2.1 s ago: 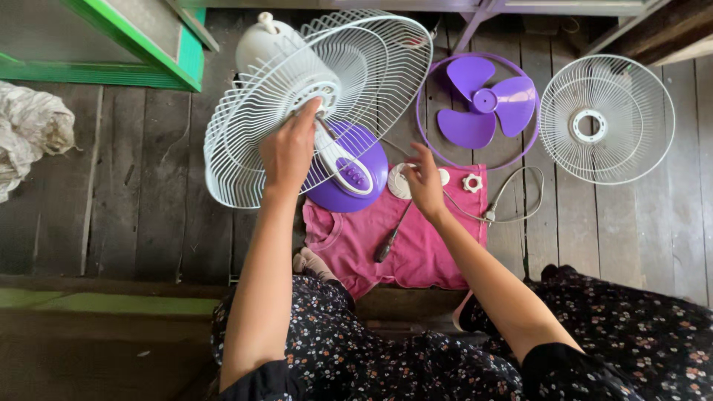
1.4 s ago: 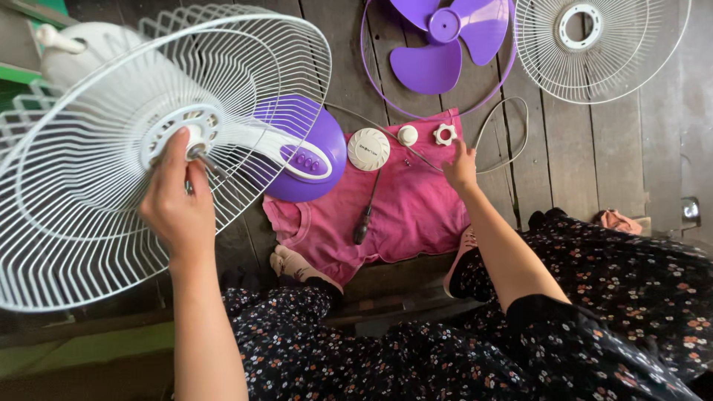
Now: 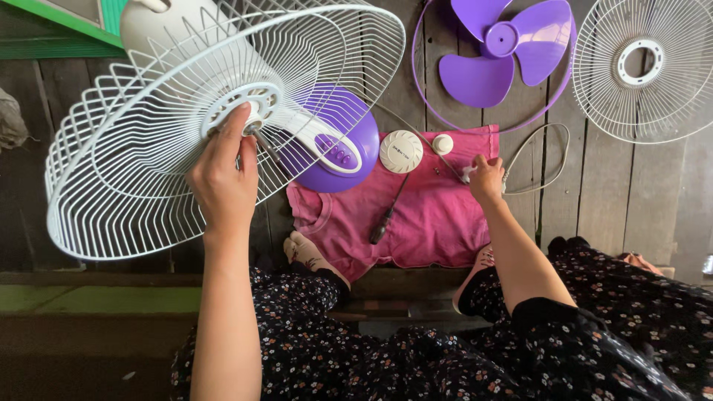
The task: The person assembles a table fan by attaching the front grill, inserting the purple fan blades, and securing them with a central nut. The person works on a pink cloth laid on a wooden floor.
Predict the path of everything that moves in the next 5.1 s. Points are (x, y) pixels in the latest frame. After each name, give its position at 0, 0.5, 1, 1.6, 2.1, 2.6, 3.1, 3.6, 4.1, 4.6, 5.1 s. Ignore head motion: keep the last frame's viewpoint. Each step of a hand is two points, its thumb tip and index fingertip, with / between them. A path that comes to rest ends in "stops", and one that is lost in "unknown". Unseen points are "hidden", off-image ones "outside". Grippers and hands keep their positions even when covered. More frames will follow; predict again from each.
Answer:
white wire rear fan grill: (234, 120) (229, 122) (232, 104) (235, 114) (246, 109) (207, 145) (206, 149) stops
white star-shaped lock nut: (470, 173) (471, 168) (371, 152) (264, 125) (247, 122) (243, 122) (247, 122) (262, 109) (257, 112) (261, 106) (262, 106)
left hand: (246, 136)/(243, 107) (239, 134)/(236, 107) (241, 130)/(236, 96) (225, 150)/(228, 106) (123, 232)/(65, 226) (76, 196)/(45, 164) (91, 198)/(58, 166) (88, 196)/(57, 167) stops
right hand: (472, 173)/(473, 159) (470, 173)/(469, 157) (360, 170)/(380, 134) (262, 150)/(270, 115) (241, 141)/(248, 117) (240, 151)/(248, 106) (279, 127)/(246, 111) (278, 118)/(277, 98) (270, 136)/(273, 108) (305, 142)/(284, 103) (309, 138)/(283, 117)

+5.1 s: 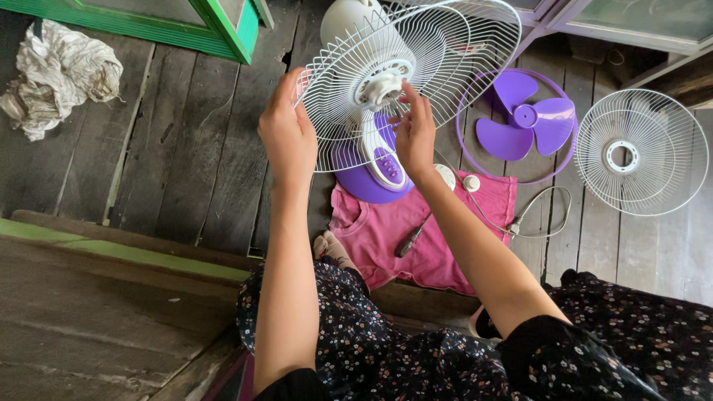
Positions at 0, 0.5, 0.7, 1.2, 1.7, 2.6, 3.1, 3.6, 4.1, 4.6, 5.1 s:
right hand: (411, 118)/(402, 97) (411, 119)/(401, 99) (415, 125)/(411, 88) (413, 125)/(407, 85) (409, 117)/(400, 99) (368, 102)/(393, 73) (365, 92)/(393, 81) (370, 93)/(400, 82) (367, 92)/(391, 74) (369, 88)/(394, 80) (375, 86)/(399, 84)

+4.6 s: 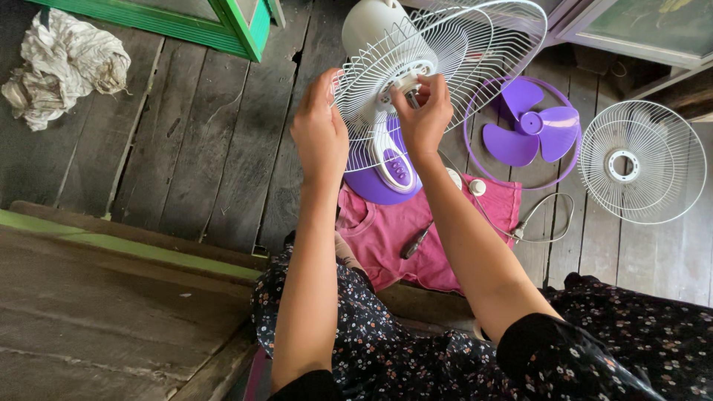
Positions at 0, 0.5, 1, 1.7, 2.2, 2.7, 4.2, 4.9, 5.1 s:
white wire rear fan grill: (419, 81) (424, 84) (421, 80) (423, 82) (424, 81) (435, 84) (427, 74) (431, 84) (430, 88)
left hand: (332, 101)/(335, 69) (332, 102)/(338, 71) (329, 93)/(328, 65) (329, 84)/(328, 59) (329, 85)/(329, 60) (382, 123)/(392, 105) (406, 95)/(411, 112) (360, 29)/(348, 37) (359, 35)/(347, 44)
right hand: (393, 90)/(418, 82) (398, 87)/(423, 86) (410, 110)/(428, 87) (416, 113)/(419, 107) (418, 113)/(419, 110) (454, 154)/(451, 147) (449, 76)/(452, 65) (461, 97)/(484, 72) (393, 105)/(424, 78)

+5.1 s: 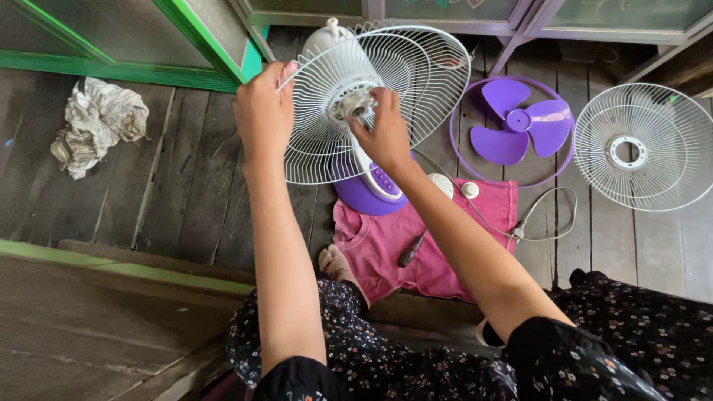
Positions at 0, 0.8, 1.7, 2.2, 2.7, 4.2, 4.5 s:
left hand: (292, 65)/(287, 74) (292, 62)/(285, 79) (298, 68)/(293, 77) (299, 73)/(294, 82) (297, 72)/(293, 82) (272, 155)/(282, 146) (300, 166)/(304, 160)
right hand: (350, 120)/(373, 92) (343, 105)/(366, 105) (347, 117)/(367, 91) (395, 103)/(398, 98) (419, 93)/(408, 91) (450, 94)/(452, 90) (462, 44)/(460, 39)

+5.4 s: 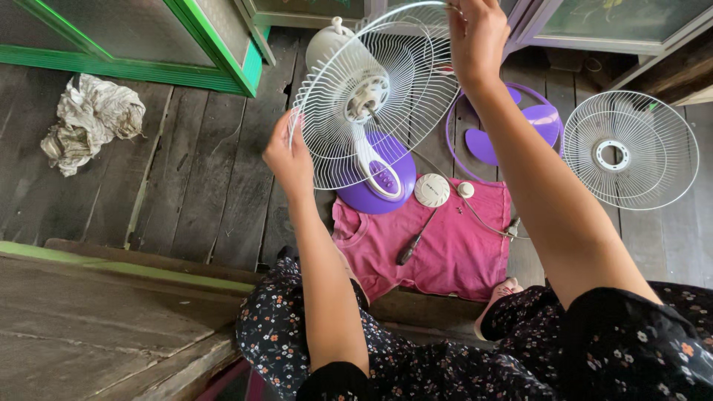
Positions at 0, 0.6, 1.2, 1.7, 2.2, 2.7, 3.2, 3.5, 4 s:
left hand: (296, 124)/(294, 112) (294, 148)/(296, 137) (305, 153)/(297, 138) (298, 141)/(295, 128) (286, 145)/(287, 134) (289, 148)/(293, 137) (293, 151)/(298, 141) (296, 153)/(301, 144) (297, 149)/(289, 134)
right hand: (453, 12)/(453, 1) (373, 108)/(379, 96) (372, 112)/(378, 91) (375, 112)/(379, 86) (389, 128)/(387, 109) (384, 136)/(379, 107) (383, 137)/(378, 102) (383, 140)/(379, 100) (368, 121)/(375, 85)

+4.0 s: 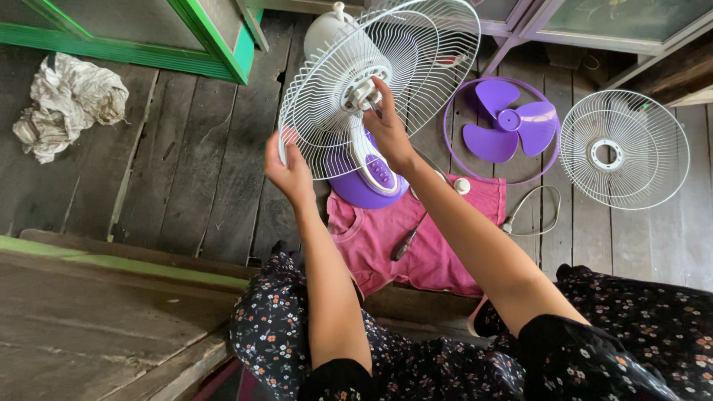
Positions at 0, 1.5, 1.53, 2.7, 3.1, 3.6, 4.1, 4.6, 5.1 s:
left hand: (291, 141)/(283, 125) (281, 99)/(278, 78) (281, 99)/(277, 77) (279, 93)/(277, 71) (278, 95)/(274, 71) (281, 93)/(280, 70) stops
right hand: (364, 115)/(373, 78) (365, 114)/(366, 79) (365, 114)/(367, 79) (396, 129)/(373, 107) (398, 126)/(377, 109) (401, 124)/(384, 101) (354, 116)/(370, 85) (375, 92)/(378, 99) (400, 110)/(376, 83)

